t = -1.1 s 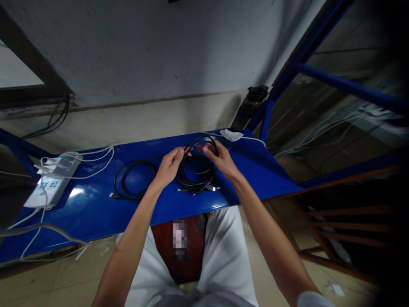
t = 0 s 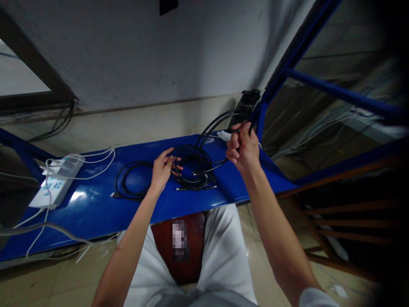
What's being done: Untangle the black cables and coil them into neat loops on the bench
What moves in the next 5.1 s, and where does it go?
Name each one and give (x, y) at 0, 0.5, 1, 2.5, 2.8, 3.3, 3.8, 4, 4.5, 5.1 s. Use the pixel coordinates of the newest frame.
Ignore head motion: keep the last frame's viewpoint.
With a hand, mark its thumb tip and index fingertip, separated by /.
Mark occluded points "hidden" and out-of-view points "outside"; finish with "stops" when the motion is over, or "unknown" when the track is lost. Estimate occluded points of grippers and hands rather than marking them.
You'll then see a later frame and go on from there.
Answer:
thick black cable: (217, 141) (220, 141) (210, 146) (214, 136) (232, 131) (214, 144) (207, 152) (206, 152) (207, 151) (203, 154)
left hand: (176, 155)/(174, 149) (179, 161)/(183, 154) unknown
right hand: (249, 119)/(235, 127) (240, 117)/(229, 126) (228, 122)/(218, 131) (256, 118)/(246, 140) (286, 111)/(268, 136) (256, 127)/(243, 146) (238, 129)/(230, 149) (235, 128)/(227, 148) (235, 129)/(228, 149) (234, 126)/(227, 146)

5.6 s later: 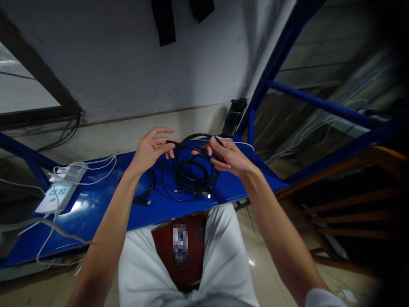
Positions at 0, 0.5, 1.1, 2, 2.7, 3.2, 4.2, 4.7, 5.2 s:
thick black cable: (193, 162) (193, 161) (189, 160) (195, 127) (190, 141) (193, 138) (192, 151) (193, 151) (180, 137)
left hand: (177, 145)/(177, 136) (179, 142)/(182, 138) (191, 146)/(194, 143) (173, 157)/(177, 157) (140, 144)/(149, 143) (155, 151)/(160, 152) (171, 131)/(177, 130) (172, 128)/(178, 130) (150, 108)/(157, 104)
right hand: (212, 135)/(211, 152) (209, 133)/(209, 149) (197, 130)/(196, 146) (231, 94)/(222, 114) (228, 103)/(220, 122) (234, 100)/(218, 118) (206, 135)/(198, 144) (198, 143)/(198, 136) (206, 174)/(207, 159)

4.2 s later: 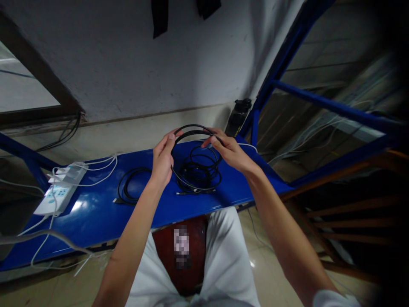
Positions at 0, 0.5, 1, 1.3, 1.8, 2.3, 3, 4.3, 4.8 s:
thick black cable: (195, 153) (196, 154) (184, 140) (188, 120) (161, 107) (189, 169) (211, 212) (207, 230) (173, 191)
left hand: (174, 133)/(180, 132) (176, 130)/(182, 132) (152, 109)/(160, 105) (146, 82)/(153, 70) (99, 60)/(107, 44) (138, 111)/(151, 110) (182, 191)/(183, 183) (197, 204)/(205, 195) (163, 171)/(161, 176)
right hand: (210, 137)/(202, 146) (201, 146)/(201, 138) (210, 177)/(209, 161) (220, 195)/(198, 179) (211, 182)/(220, 185) (229, 184)/(221, 173) (215, 188)/(215, 180) (186, 199)/(188, 227) (195, 178)/(181, 199)

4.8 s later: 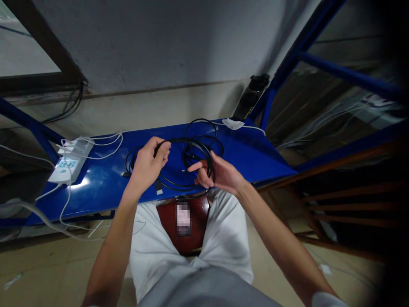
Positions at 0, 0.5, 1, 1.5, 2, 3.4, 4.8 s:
thick black cable: (183, 164) (179, 146) (189, 157) (185, 169) (175, 169) (157, 166) (170, 172)
left hand: (174, 144)/(171, 149) (162, 145)/(163, 152) (191, 181)/(186, 170) (174, 185)/(176, 185) (160, 177)/(160, 179) (144, 169)/(147, 174) (163, 175)/(164, 177)
right hand: (205, 153)/(190, 173) (198, 155)/(188, 161) (201, 159)/(197, 167) (204, 164)/(198, 173) (194, 163)/(190, 177) (182, 160)/(179, 157) (191, 160)/(193, 161)

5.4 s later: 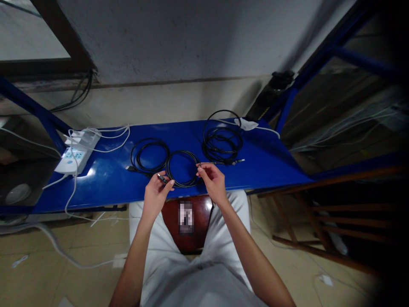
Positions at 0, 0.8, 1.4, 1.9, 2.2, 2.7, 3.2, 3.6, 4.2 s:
thick black cable: (183, 168) (178, 135) (184, 135) (183, 136) (183, 135) (157, 118) (144, 158) (142, 160) (149, 153)
left hand: (174, 180)/(167, 173) (172, 134)/(169, 136) (161, 147)/(158, 142) (168, 146)/(170, 136) (185, 147)/(189, 144) (166, 117)/(170, 109) (136, 174)/(150, 163) (147, 176)/(148, 167) (164, 159)/(162, 154)
right hand: (198, 168)/(200, 168) (181, 140)/(180, 141) (174, 140)/(173, 142) (178, 136)/(178, 138) (187, 132)/(185, 133) (191, 131)/(190, 132) (183, 143)/(180, 134) (217, 147)/(215, 137) (224, 151)/(222, 144)

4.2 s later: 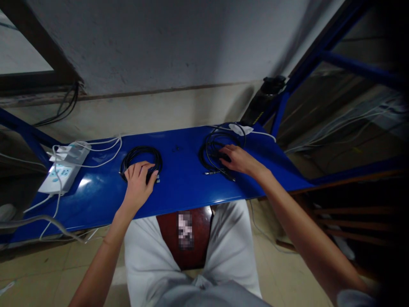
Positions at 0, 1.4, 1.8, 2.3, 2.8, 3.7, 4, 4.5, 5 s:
loosely looped black cable: (222, 150) (205, 163) (143, 161) (135, 161) (139, 159) stops
thin coiled black cable: (216, 159) (216, 159) (216, 159) (216, 159) (216, 159) (216, 164) (201, 169) (198, 168) (198, 171)
left hand: (157, 172)/(155, 166) (191, 209)/(207, 205) (146, 196)/(149, 191) (134, 181)/(133, 181) (155, 172)/(147, 160) (185, 209)/(189, 205) (192, 194)/(196, 187) (199, 189)/(204, 182) (198, 190)/(203, 186)
right hand: (221, 158)/(218, 151) (200, 178)/(194, 175) (147, 168)/(141, 167) (163, 184)/(156, 170) (161, 168)/(158, 166) (218, 180)/(213, 178) (206, 187)/(201, 181) (206, 184)/(205, 183) (218, 177)/(217, 179)

